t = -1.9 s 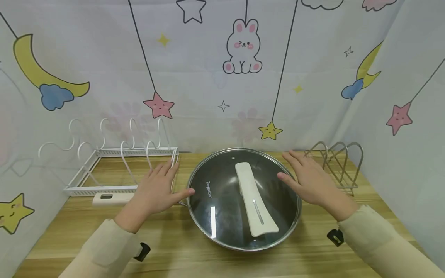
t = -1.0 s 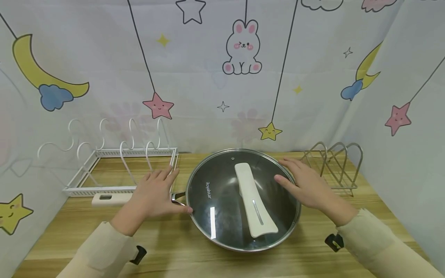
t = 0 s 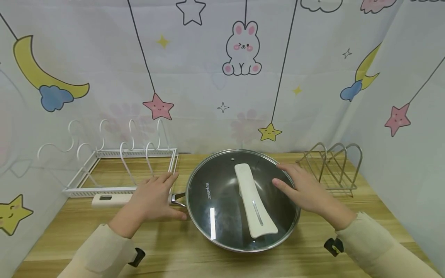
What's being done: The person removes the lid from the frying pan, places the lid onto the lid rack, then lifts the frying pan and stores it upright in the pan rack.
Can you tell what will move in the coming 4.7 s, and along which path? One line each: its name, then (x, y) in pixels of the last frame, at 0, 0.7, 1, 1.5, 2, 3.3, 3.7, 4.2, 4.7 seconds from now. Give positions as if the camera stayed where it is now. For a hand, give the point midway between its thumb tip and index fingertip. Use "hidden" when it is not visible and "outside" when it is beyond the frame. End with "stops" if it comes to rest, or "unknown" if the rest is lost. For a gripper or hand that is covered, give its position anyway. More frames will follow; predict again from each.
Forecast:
left hand: (179, 192) (178, 194) (178, 195) (176, 194) (174, 193) (168, 202) stops
right hand: (270, 172) (268, 176) (265, 179) (263, 181) (262, 182) (256, 192) (253, 195) (247, 194) (240, 196)

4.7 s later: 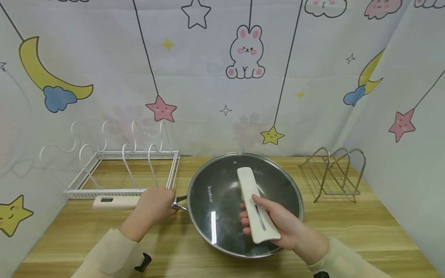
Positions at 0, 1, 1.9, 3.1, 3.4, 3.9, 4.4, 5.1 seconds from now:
glass lid with white handle: (245, 204) (246, 197) (246, 191) stops
dark frying pan with white handle: (245, 207) (246, 200) (246, 193) stops
right hand: (243, 200) (241, 194) (243, 187) (245, 185) unknown

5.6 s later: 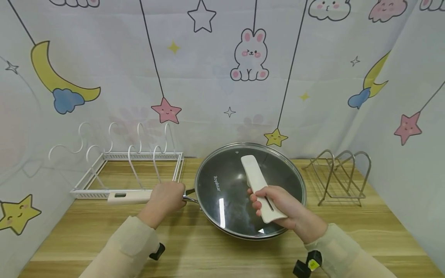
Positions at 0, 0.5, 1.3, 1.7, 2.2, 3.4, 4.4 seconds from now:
glass lid with white handle: (250, 190) (252, 188) (255, 186) (257, 186) (258, 187) (262, 186) (268, 184)
left hand: (178, 200) (178, 200) (178, 200) (180, 201) (181, 200) (193, 186) (199, 182)
right hand: (247, 193) (249, 192) (251, 191) (252, 190) (253, 191) (256, 190) (262, 189)

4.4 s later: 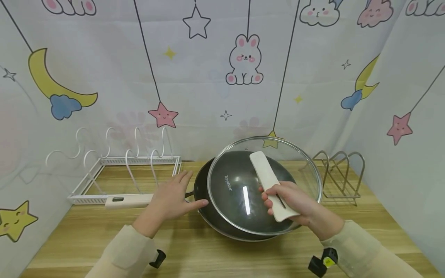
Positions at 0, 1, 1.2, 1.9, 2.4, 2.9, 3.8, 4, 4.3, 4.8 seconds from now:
glass lid with white handle: (264, 185) (270, 184) (271, 185) (275, 184) (278, 183) (283, 184) (291, 184) (293, 183) (295, 183) (300, 183)

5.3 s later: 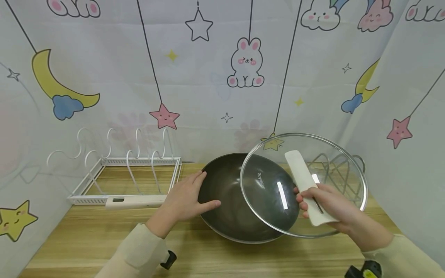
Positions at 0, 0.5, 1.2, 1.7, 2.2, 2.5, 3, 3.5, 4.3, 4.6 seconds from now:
glass lid with white handle: (304, 185) (306, 184) (306, 184) (308, 184) (311, 183) (313, 183) (316, 183) (321, 183) (324, 183) (325, 183)
right hand: (291, 192) (294, 191) (294, 192) (296, 191) (298, 190) (299, 190) (302, 189) (306, 189) stops

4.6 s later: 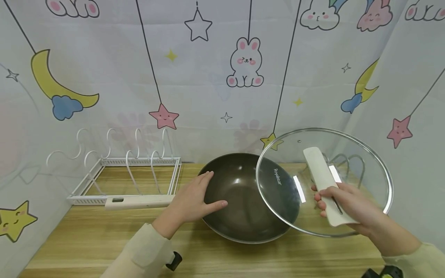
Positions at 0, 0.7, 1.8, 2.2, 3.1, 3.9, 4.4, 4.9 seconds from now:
glass lid with white handle: (325, 182) (328, 182) (333, 182) (334, 182) (337, 182) (342, 182) stops
right hand: (309, 190) (311, 189) (317, 189) (317, 189) (320, 189) (324, 190) stops

